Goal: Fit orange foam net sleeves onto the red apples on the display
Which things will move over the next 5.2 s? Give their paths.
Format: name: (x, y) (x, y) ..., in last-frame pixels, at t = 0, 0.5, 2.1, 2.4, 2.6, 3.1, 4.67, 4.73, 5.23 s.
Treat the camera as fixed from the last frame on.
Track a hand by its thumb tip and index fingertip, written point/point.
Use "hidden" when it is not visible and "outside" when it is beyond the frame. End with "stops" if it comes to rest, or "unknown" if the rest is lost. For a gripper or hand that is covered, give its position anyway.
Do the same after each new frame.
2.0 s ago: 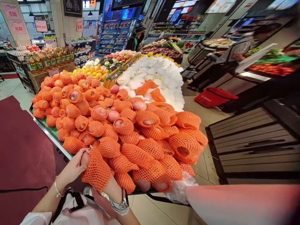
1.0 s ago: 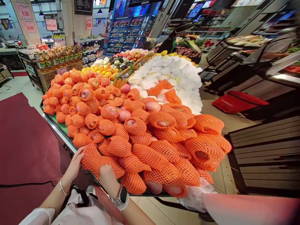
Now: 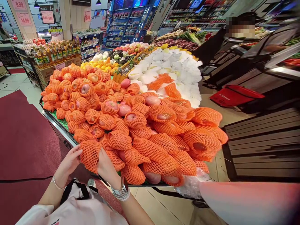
orange foam net sleeve: (90, 156) (96, 155) hidden hidden hidden (113, 164) stops
orange foam net sleeve: (172, 91) (172, 91) (172, 91) (177, 87) (187, 82) (120, 97) (109, 126) (108, 127) (115, 134)
left hand: (83, 148)/(86, 145) (89, 148)/(89, 146) (119, 102)/(125, 93) (126, 106)/(127, 97) (126, 104)/(127, 94) (113, 101)/(113, 97) (113, 137)/(116, 136) (114, 139)/(117, 138) (126, 152)/(126, 153)
right hand: (92, 159)/(89, 145) (94, 161)/(97, 145) unknown

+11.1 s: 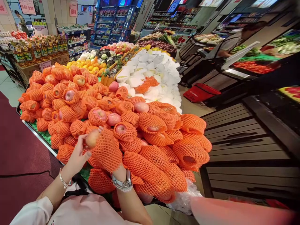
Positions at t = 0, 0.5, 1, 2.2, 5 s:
orange foam net sleeve: hidden (98, 146) (91, 139) (100, 145) hidden
red apple: (93, 139) (90, 139) (86, 137) (97, 143) hidden
left hand: (92, 148)/(90, 137) (90, 139)/(88, 130) (77, 132)/(78, 126) (86, 138)/(90, 134) unknown

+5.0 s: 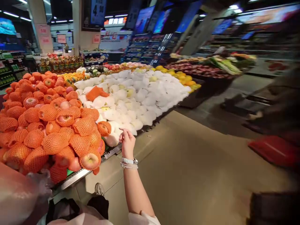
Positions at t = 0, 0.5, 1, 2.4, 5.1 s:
orange foam net sleeve: (98, 92) (103, 96) (109, 107) (103, 141) hidden
right hand: (123, 130)/(119, 130) (106, 93)/(108, 94) (119, 103)/(114, 101) (116, 131)/(117, 132) unknown

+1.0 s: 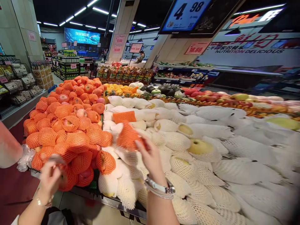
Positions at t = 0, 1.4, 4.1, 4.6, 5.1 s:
orange foam net sleeve: (128, 137) (82, 162) hidden hidden (104, 136)
red apple: (81, 113) (81, 113) (82, 111) (86, 107) (93, 104)
left hand: (62, 161)/(67, 157) (71, 173)/(71, 172) (85, 107)/(82, 106) (88, 108)/(84, 101) (95, 108)/(92, 98)
right hand: (135, 139)/(133, 133) (94, 163)/(92, 164) unknown

